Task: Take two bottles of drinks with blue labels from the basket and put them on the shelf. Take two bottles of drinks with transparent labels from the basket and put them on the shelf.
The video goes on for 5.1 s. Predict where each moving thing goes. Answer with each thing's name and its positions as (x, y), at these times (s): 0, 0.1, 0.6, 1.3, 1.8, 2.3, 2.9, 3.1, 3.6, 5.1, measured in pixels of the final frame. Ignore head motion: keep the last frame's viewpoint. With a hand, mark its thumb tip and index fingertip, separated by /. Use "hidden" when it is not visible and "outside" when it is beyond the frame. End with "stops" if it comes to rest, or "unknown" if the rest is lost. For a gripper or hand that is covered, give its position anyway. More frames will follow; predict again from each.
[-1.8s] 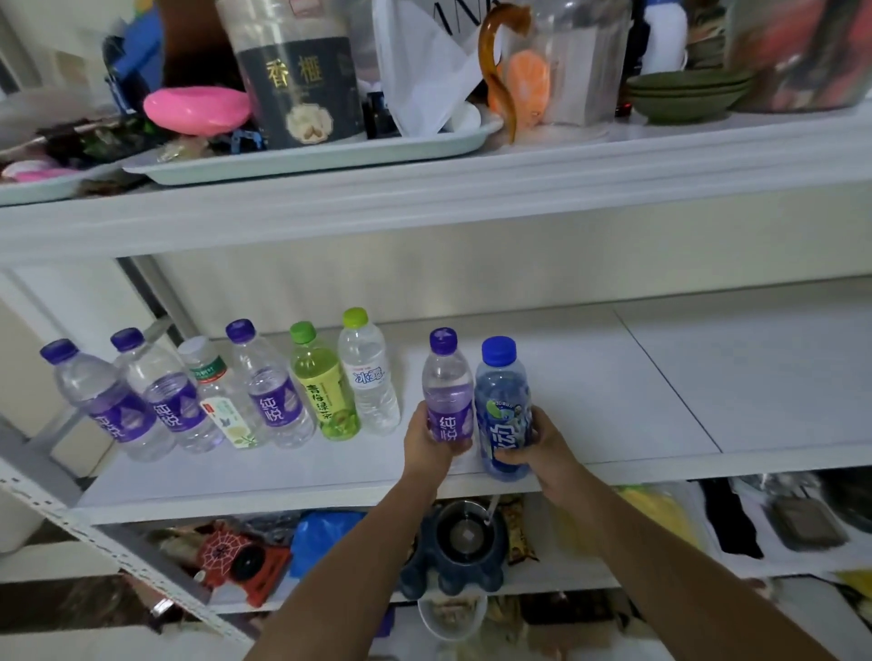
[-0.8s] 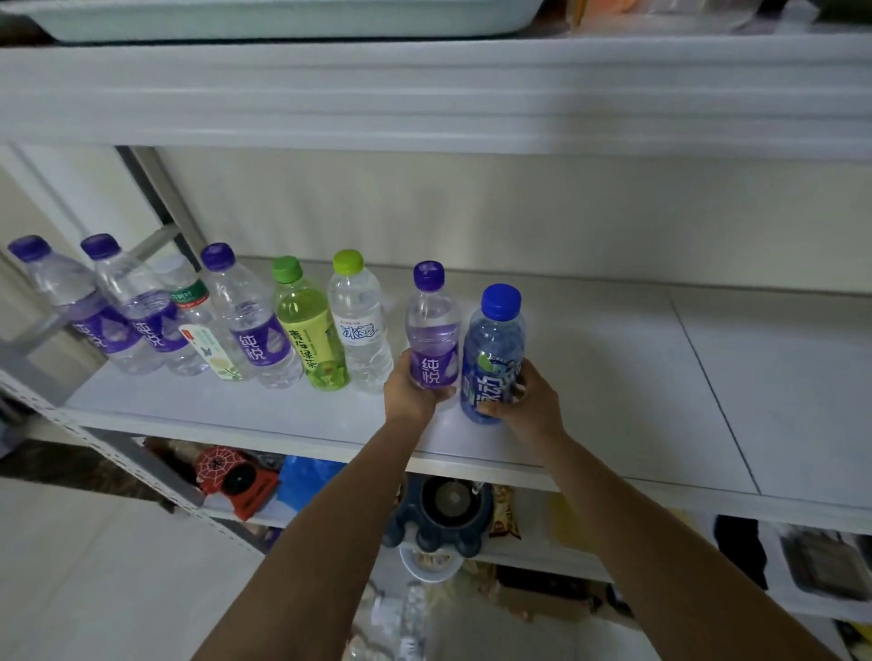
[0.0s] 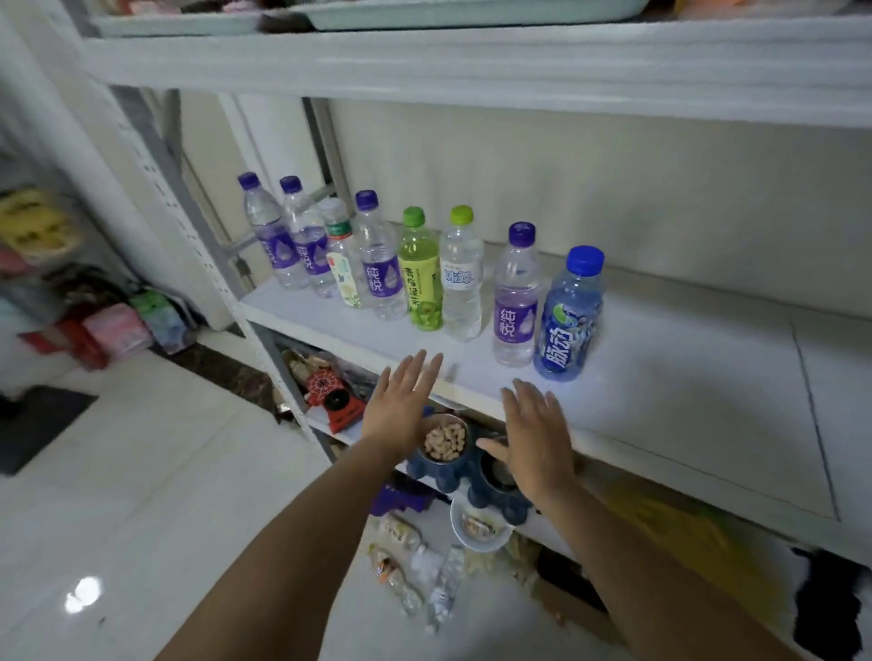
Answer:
clear bottle with white cap and white label: hidden hidden hidden hidden hidden hidden outside outside outside (645, 465)
left hand: (449, 409)/(435, 346) (397, 427)/(372, 363) outside unknown
right hand: (481, 454)/(510, 404) (433, 459)/(453, 389) outside unknown

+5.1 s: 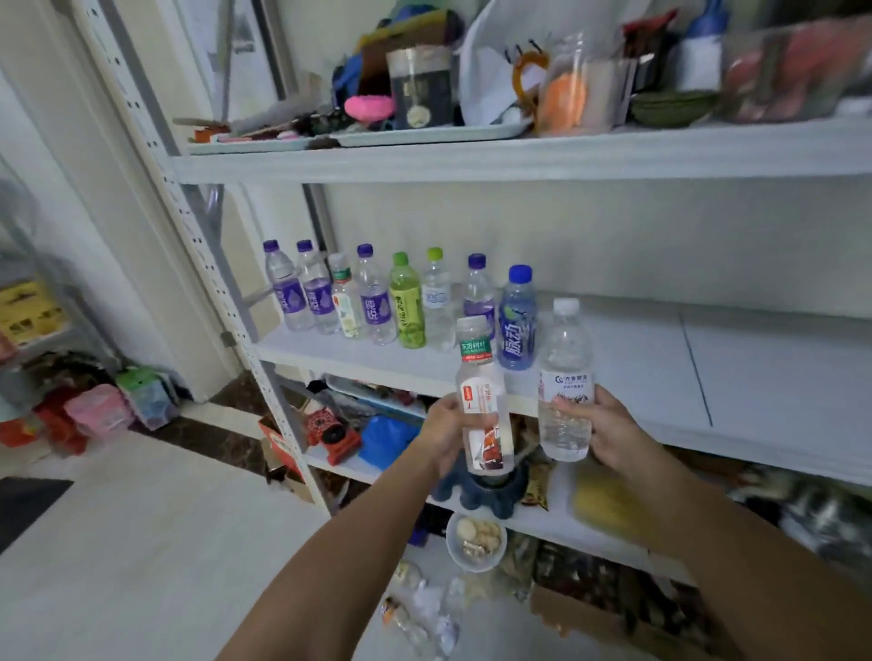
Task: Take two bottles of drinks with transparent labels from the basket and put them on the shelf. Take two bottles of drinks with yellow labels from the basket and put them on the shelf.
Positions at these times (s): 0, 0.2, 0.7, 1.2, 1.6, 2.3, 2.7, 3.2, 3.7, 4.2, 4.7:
tea bottle with red-and-white label and green neck band: (482, 399) (527, 369) (592, 332) (589, 329) (590, 329) (562, 317) stops
clear bottle with white cap and white label: (565, 383) (603, 364) (639, 337) (640, 331) (638, 337) (603, 327) stops
left hand: (495, 428)/(486, 409) (537, 403)/(521, 373) (598, 368)/(581, 326) (595, 369)/(580, 329) (602, 378)/(570, 341) (568, 358)/(546, 343) (565, 366)/(542, 358) (491, 425)/(473, 374) outside/(171, 639) unknown
right hand: (549, 404)/(556, 390) (580, 377)/(592, 370) (617, 356)/(630, 344) (621, 366)/(636, 349) (614, 380)/(640, 357) (584, 371)/(607, 346) (584, 380)/(621, 357) (516, 427)/(534, 377) (295, 635)/(272, 531) outside unknown

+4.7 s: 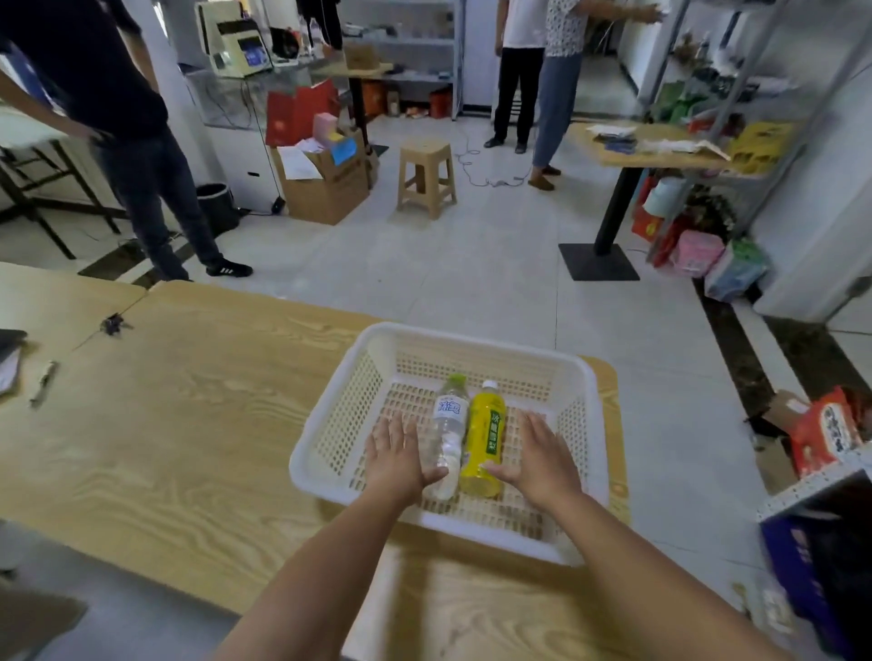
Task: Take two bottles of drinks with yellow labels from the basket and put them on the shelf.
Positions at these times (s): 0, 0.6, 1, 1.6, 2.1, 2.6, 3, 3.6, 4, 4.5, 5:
water bottle with lime cap and pale blue label: (447, 435) (447, 434) (452, 438) (466, 410) (655, 385) outside hidden hidden hidden hidden hidden
yellow drink bottle: (484, 439) (485, 436) (488, 455) (516, 404) (738, 426) outside hidden hidden hidden hidden hidden
left hand: (445, 461)/(404, 413) (455, 457)/(429, 462) (470, 471)/(438, 471) (472, 453)/(464, 443) (664, 452)/(649, 434) outside unknown
right hand: (484, 459)/(522, 404) (472, 458)/(481, 460) (469, 490)/(483, 482) (492, 450)/(502, 425) (681, 476)/(715, 437) outside unknown

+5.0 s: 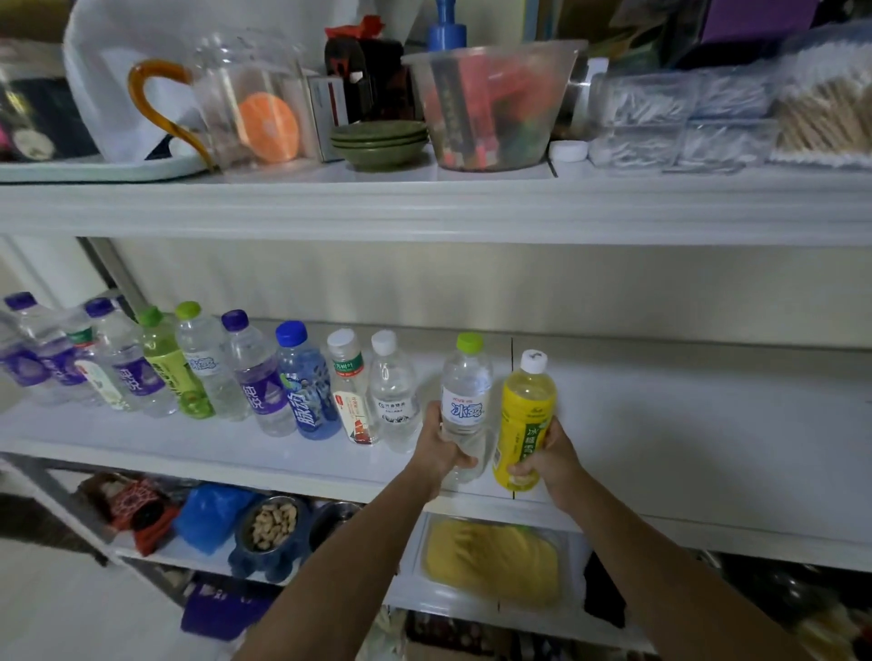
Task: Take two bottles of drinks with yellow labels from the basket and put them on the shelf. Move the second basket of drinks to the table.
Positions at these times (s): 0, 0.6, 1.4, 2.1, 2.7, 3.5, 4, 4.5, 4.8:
water bottle with lime cap and pale blue label: (466, 406) (456, 395) (452, 394) (443, 405) hidden hidden hidden hidden hidden
yellow drink bottle: (525, 421) (513, 409) (507, 405) (494, 420) hidden hidden hidden hidden hidden
left hand: (471, 451)/(460, 413) (462, 444)/(456, 397) (472, 457)/(451, 425) outside/(160, 612) outside outside outside unknown
right hand: (503, 478)/(520, 428) (494, 464)/(510, 415) (494, 461)/(511, 419) outside/(342, 589) outside outside outside outside unknown

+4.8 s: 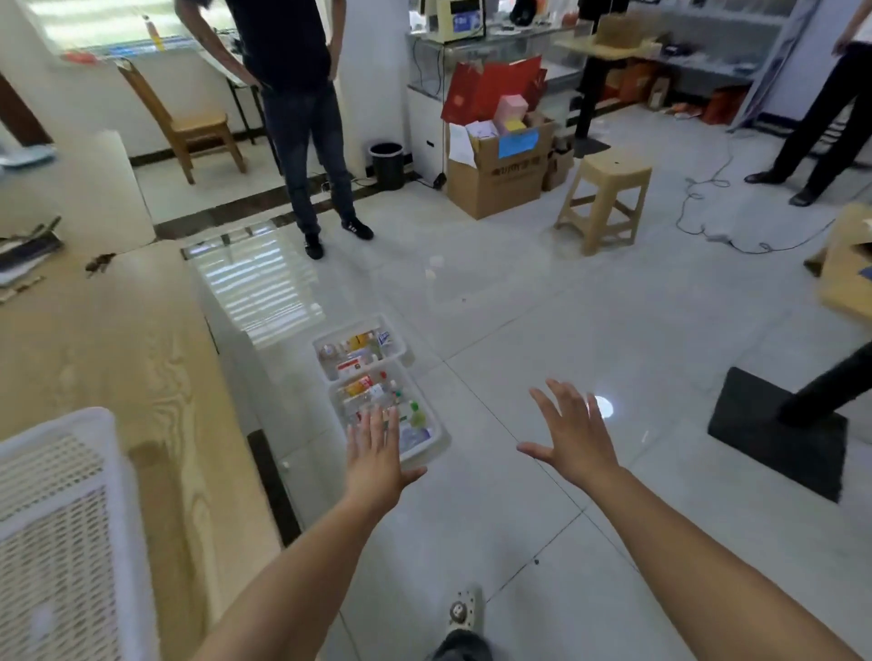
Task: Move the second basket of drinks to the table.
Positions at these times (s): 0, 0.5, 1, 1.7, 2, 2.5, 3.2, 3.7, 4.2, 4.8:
white plastic basket of assorted bottles: (388, 416) (388, 416) (388, 416) (388, 416) (387, 420) (390, 419) (393, 416) (404, 394) (410, 323) (452, 385)
clear bottle with green cap and dark green label: hidden (394, 419) (394, 419) (394, 419) (394, 419) (398, 418) (401, 415) (411, 392) (421, 316) (460, 372)
blue-tinted bottle with white cap: (411, 439) (411, 439) (411, 439) (411, 439) (411, 439) (407, 437) (410, 433) (420, 414) (435, 347) (494, 434)
left hand: (424, 458)/(387, 403) (389, 352)/(352, 317) (373, 353)/(338, 337) (340, 419)/(334, 441) (353, 424)/(342, 434) (348, 414)/(344, 433) (357, 430)/(339, 410) (363, 408)/(347, 388) (359, 328)/(327, 313) (365, 374)/(322, 355)
right hand: (517, 437)/(535, 379) (455, 329)/(461, 291) (424, 333)/(433, 329) (414, 377)/(417, 389) (407, 391)/(412, 394) (404, 384)/(417, 391) (407, 399)/(408, 373) (419, 377)/(421, 349) (430, 304)/(436, 269) (468, 334)/(478, 287)

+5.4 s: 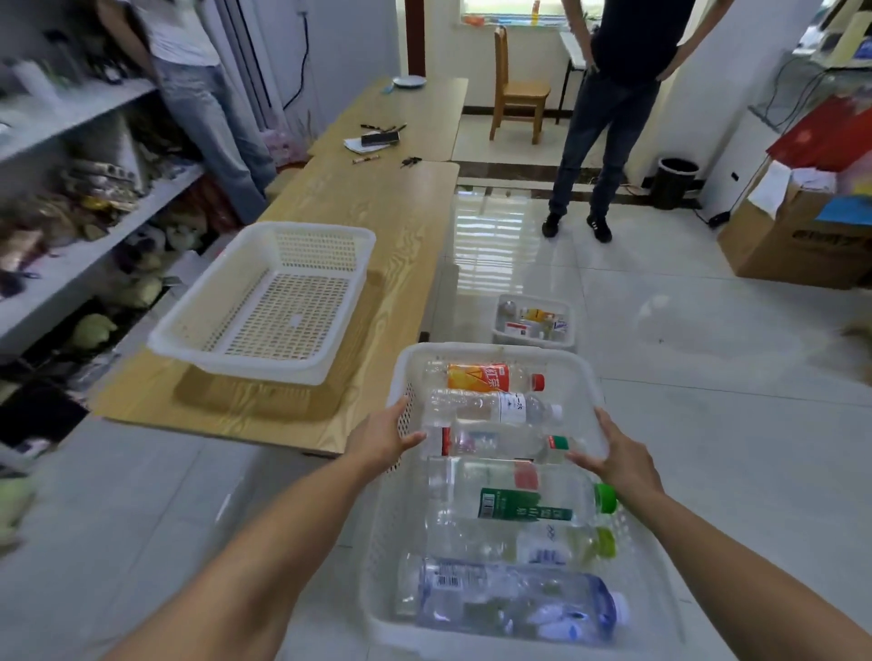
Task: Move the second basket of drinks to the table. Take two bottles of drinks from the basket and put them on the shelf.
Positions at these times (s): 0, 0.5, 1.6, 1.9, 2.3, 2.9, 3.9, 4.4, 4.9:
white perforated plastic basket: (272, 300) (272, 300) (272, 300) (261, 202) (283, 168) (283, 157) stops
white plastic basket of assorted bottles: (511, 497) (415, 581) (260, 403) (280, 345) (286, 300) (288, 283) (274, 269) stops
clear bottle with green cap and dark green label: (525, 495) (419, 580) (262, 404) (279, 348) (284, 293) (284, 273) (236, 256) (226, 253) (209, 252)
blue-tinted bottle with white cap: (518, 602) outside (244, 478) (263, 400) (260, 333) (258, 309) (258, 315) (225, 275) (236, 259)
left hand: (428, 433)/(407, 392) (322, 493)/(310, 441) (186, 368)/(174, 338) (219, 315)/(209, 289) (240, 260)/(237, 240) (244, 239)/(241, 226) (234, 266)/(227, 257) (229, 254)/(230, 269) (207, 239)/(225, 276)
right hand: (562, 453)/(599, 407) (480, 524)/(530, 464) (314, 364)/(347, 324) (327, 315)/(357, 283) (331, 270)/(361, 247) (331, 250)/(363, 238) (280, 324)/(310, 311) (247, 275)/(273, 261) (211, 276)/(267, 260)

